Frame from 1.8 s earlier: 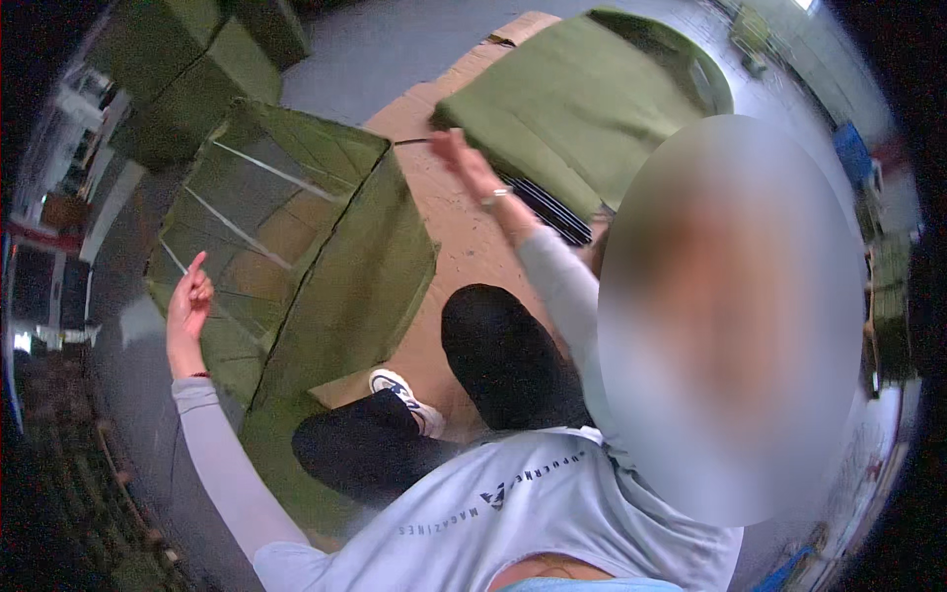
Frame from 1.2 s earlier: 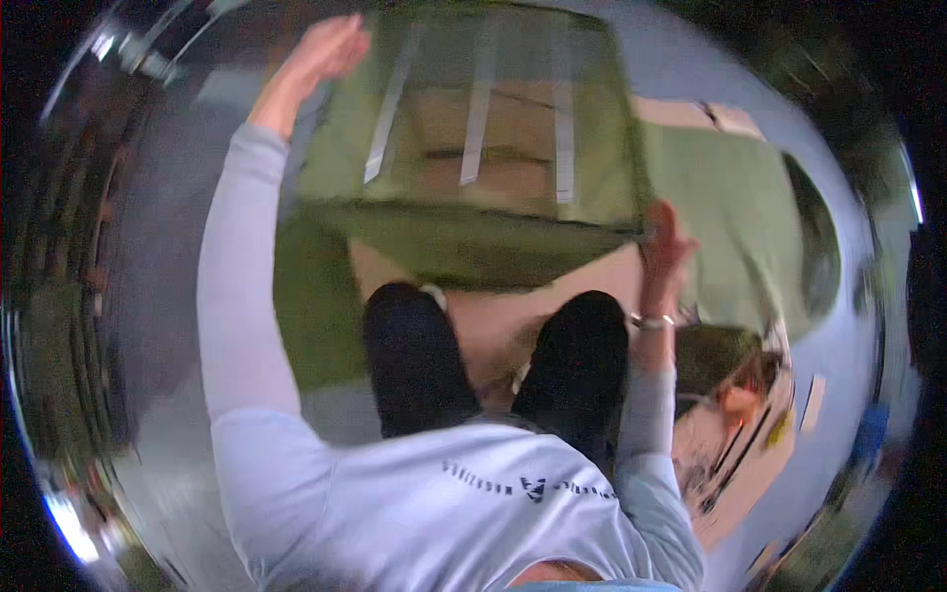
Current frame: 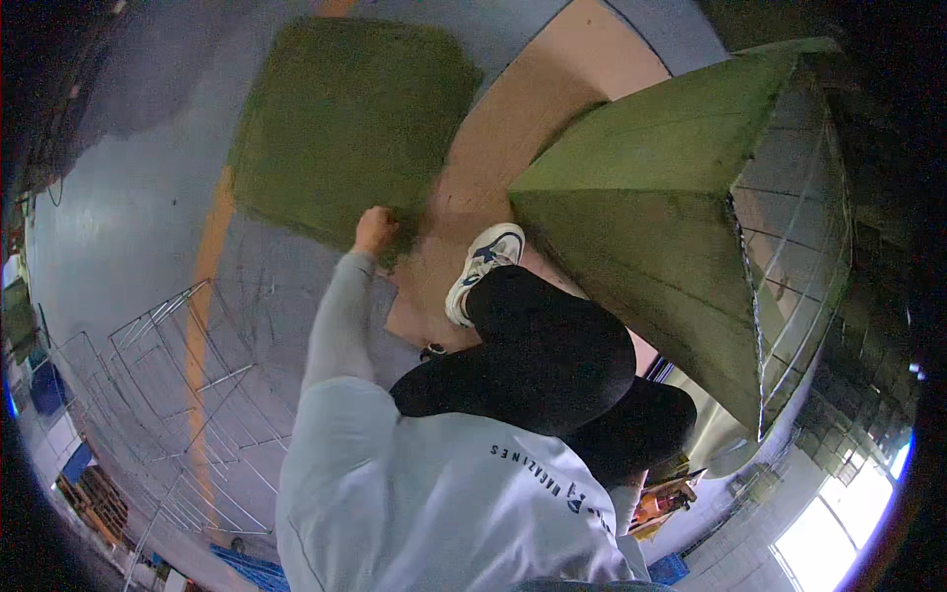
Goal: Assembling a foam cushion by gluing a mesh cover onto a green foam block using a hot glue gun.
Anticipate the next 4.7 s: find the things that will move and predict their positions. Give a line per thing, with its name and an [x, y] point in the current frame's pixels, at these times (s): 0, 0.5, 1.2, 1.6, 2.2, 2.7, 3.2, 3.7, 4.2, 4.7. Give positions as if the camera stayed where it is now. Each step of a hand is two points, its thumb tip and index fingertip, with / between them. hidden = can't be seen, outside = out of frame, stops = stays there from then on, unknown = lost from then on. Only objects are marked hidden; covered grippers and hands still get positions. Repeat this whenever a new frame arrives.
green mesh sheet: [352, 133] [328, 135] [142, 209] [161, 486] [451, 434] [409, 524] [428, 579] [495, 314] [863, 137] [786, 181]
left hand: [393, 219]/[386, 214] [259, 154]/[264, 149] unknown
right hand: [692, 432]/[684, 425] [658, 412]/[652, 404] [650, 449]/[666, 406] outside [561, 319]/[561, 288] [545, 442]/[518, 400] [557, 388]/[551, 337] [857, 328]/[868, 149] [906, 330]/[911, 309] [825, 302]/[814, 298]

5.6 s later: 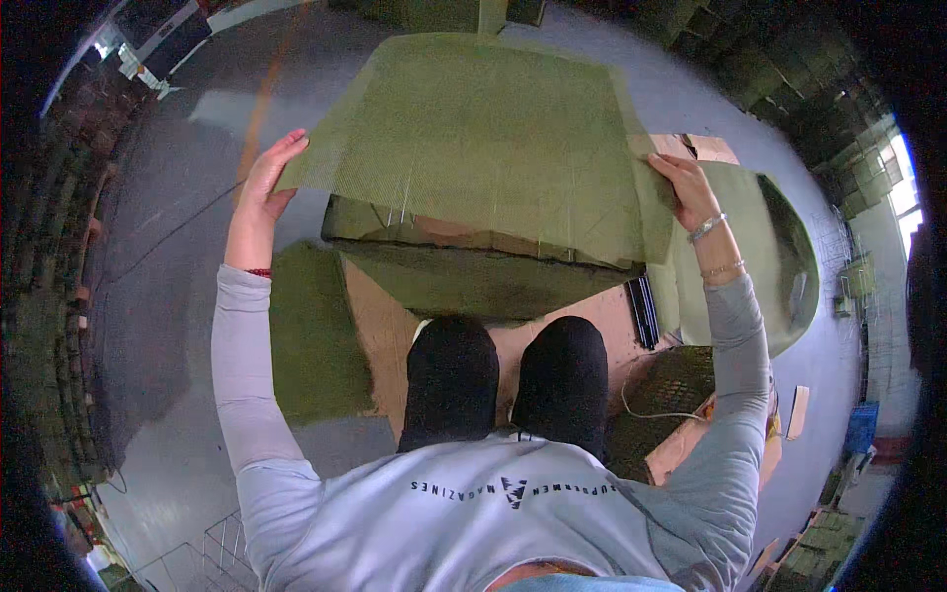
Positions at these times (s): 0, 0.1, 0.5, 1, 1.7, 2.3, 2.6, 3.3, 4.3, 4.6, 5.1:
green mesh sheet: [481, 141] [482, 150] [480, 158] [474, 159] [495, 160] [499, 159] [498, 157] [485, 141] [496, 156] [498, 170] [491, 152]
left hand: [305, 139]/[305, 133] [304, 148]/[305, 140] [315, 171]/[307, 159] [315, 182]/[303, 164] [300, 163]/[296, 150] [288, 171]/[286, 159] [299, 180]/[295, 165] [306, 188]/[303, 170] [297, 167]/[303, 162] [303, 180]/[306, 167] [479, 222]/[476, 170]
right hand: [653, 153]/[642, 157] [650, 161]/[640, 166] [646, 168]/[637, 168] [644, 170]/[635, 171] [642, 185]/[635, 203] [652, 207]/[644, 223] [645, 222]/[644, 232] [652, 218]/[648, 231] [648, 193]/[645, 209] [646, 217]/[644, 225] [569, 223]/[594, 167]

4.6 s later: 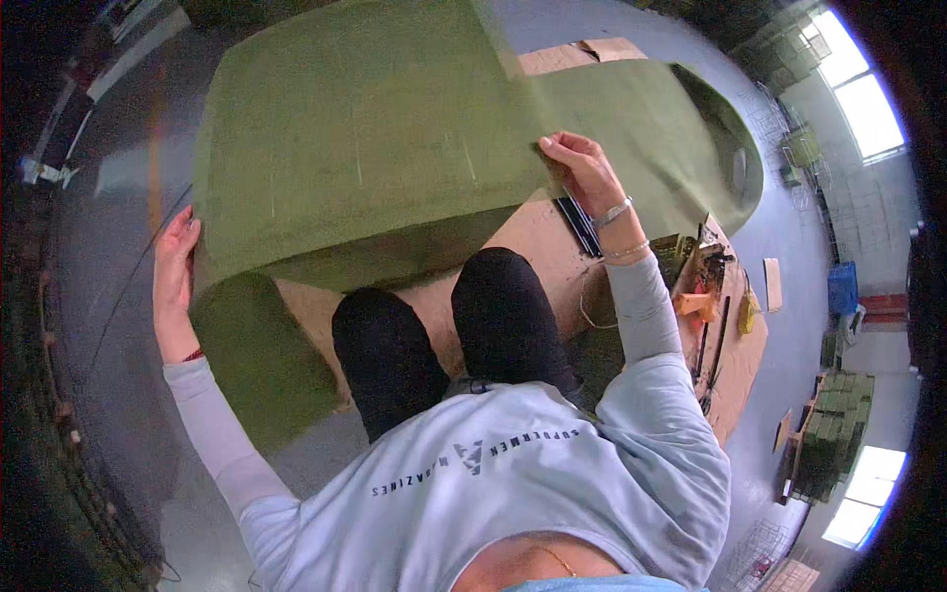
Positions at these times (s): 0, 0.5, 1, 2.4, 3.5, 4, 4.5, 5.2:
green mesh-sided wire cage: [377, 170] [377, 170] [377, 170] [377, 170] [377, 170] [377, 170] [377, 170] [355, 147]
green mesh sheet: [370, 141] [343, 128] [344, 131] [326, 135] [338, 135] [343, 127] [353, 105] [352, 118]
left hand: [193, 221]/[194, 205] [353, 204]/[334, 152] [402, 224]/[385, 168] [363, 220]/[336, 157] [287, 230]/[256, 166] [312, 231]/[285, 163] [230, 197]/[218, 147] [188, 145]/[206, 150]
right hand: [547, 140]/[547, 149] [451, 173]/[461, 105] [393, 257]/[409, 160] [383, 215]/[385, 146] [443, 194]/[463, 119] [399, 213]/[417, 131] [485, 165]/[521, 100] [533, 112]/[518, 105]

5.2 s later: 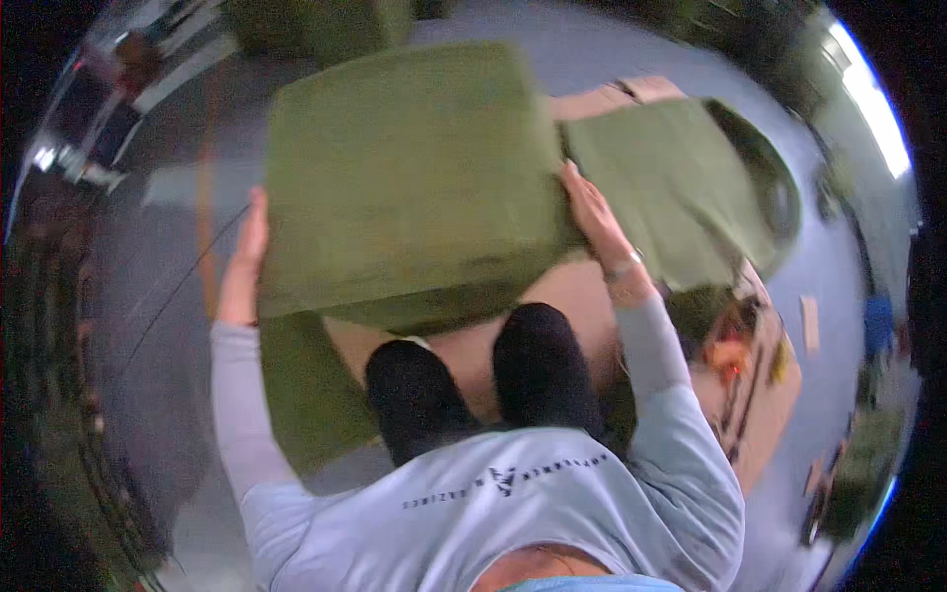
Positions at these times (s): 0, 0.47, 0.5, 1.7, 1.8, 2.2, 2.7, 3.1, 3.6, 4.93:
green mesh-sided wire cage: [414, 200] [412, 191] [414, 192] [412, 180] [404, 184] [435, 163] [441, 173] [447, 175] [473, 169] [455, 189]
green mesh sheet: [411, 175] [406, 158] [410, 159] [407, 159] [398, 163] [434, 149] [441, 161] [453, 159] [484, 150] [460, 148]
left hand: [256, 184]/[271, 188] [267, 182]/[302, 190] [269, 184]/[301, 193] [292, 111]/[271, 100] [291, 101]/[274, 93] [278, 127]/[275, 142] [462, 118]/[463, 87] [283, 98]/[275, 102] [295, 148]/[291, 163] [426, 187]/[416, 148]
right hand: [577, 174]/[563, 165] [561, 108]/[547, 126] [561, 105]/[549, 123] [539, 185]/[540, 153] [542, 187]/[540, 156] [593, 120]/[579, 91] [502, 238]/[495, 181] [519, 209]/[529, 161] [579, 161]/[599, 121] [723, 340]/[718, 337]

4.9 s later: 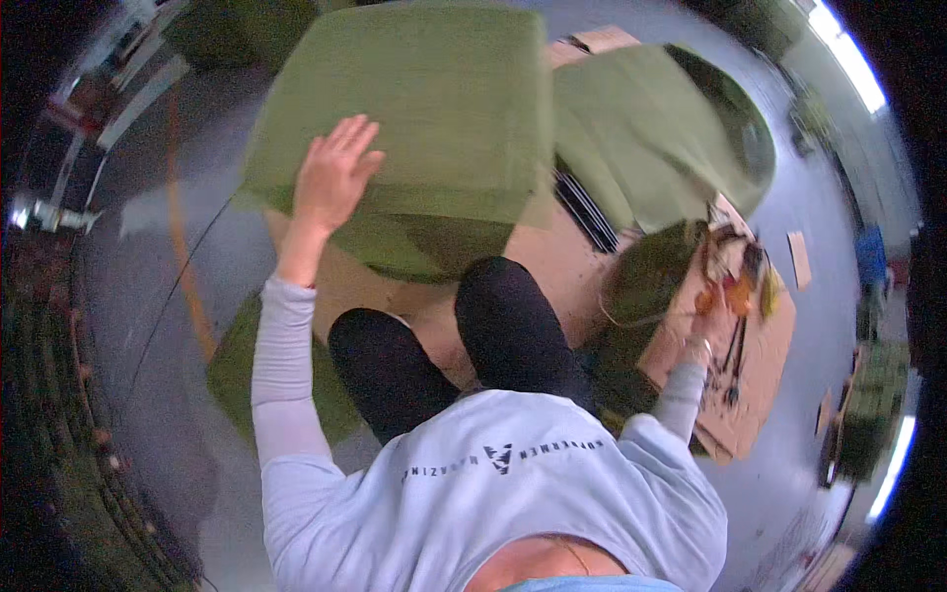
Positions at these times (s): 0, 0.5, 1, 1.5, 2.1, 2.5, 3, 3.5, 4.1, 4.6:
green mesh-sided wire cage: [411, 155] [420, 148] [429, 139] stops
green mesh sheet: [407, 115] [409, 119] [431, 108] [425, 114] stops
orange hot glue gun: [728, 284] [742, 240] [684, 230] [632, 203] [631, 161] [629, 132] [623, 88] [619, 60] [614, 47] [622, 79]
left hand: [383, 157]/[372, 124] [352, 155]/[334, 127] [316, 129]/[288, 109] [341, 136]/[317, 114] unknown
right hand: [717, 285]/[712, 281] [731, 257]/[734, 233] [679, 252]/[661, 229] [624, 225]/[621, 229] [623, 183]/[624, 191] [621, 151]/[623, 158] [615, 104]/[618, 112] [612, 73]/[613, 81] [608, 55]/[609, 63] [616, 94]/[617, 108]

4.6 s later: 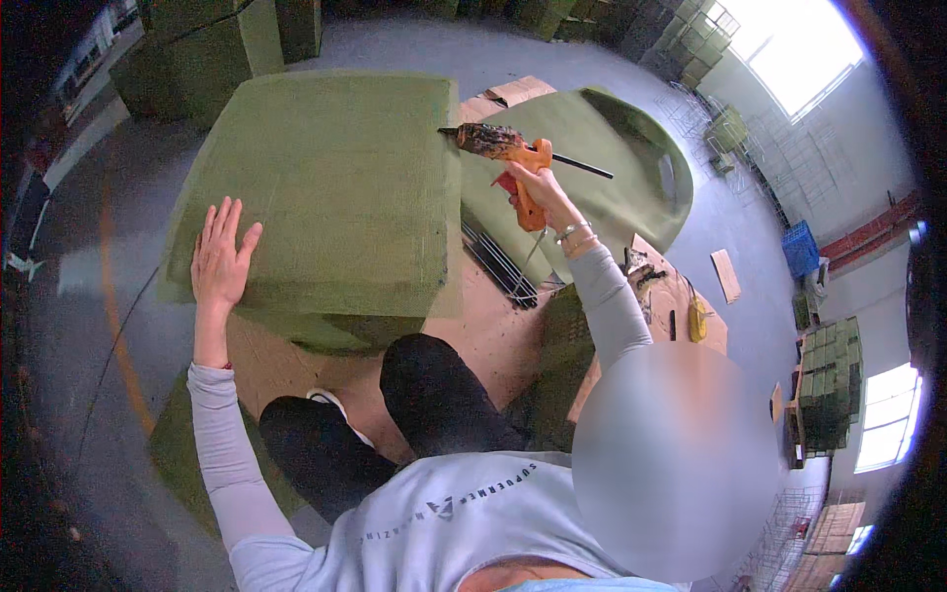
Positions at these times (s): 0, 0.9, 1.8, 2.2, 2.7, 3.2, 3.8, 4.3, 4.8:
orange hot glue gun: [513, 155] [525, 271] [512, 172] [515, 162] [553, 185] [520, 193] [519, 226] [503, 161] [502, 203]
right hand: [510, 162]/[511, 174] [524, 289]/[528, 297] [508, 179]/[509, 191] [514, 171]/[511, 180] [548, 192]/[548, 197] [514, 205]/[517, 214] [515, 241]/[517, 245] [501, 170]/[500, 178] [508, 209]/[500, 218]

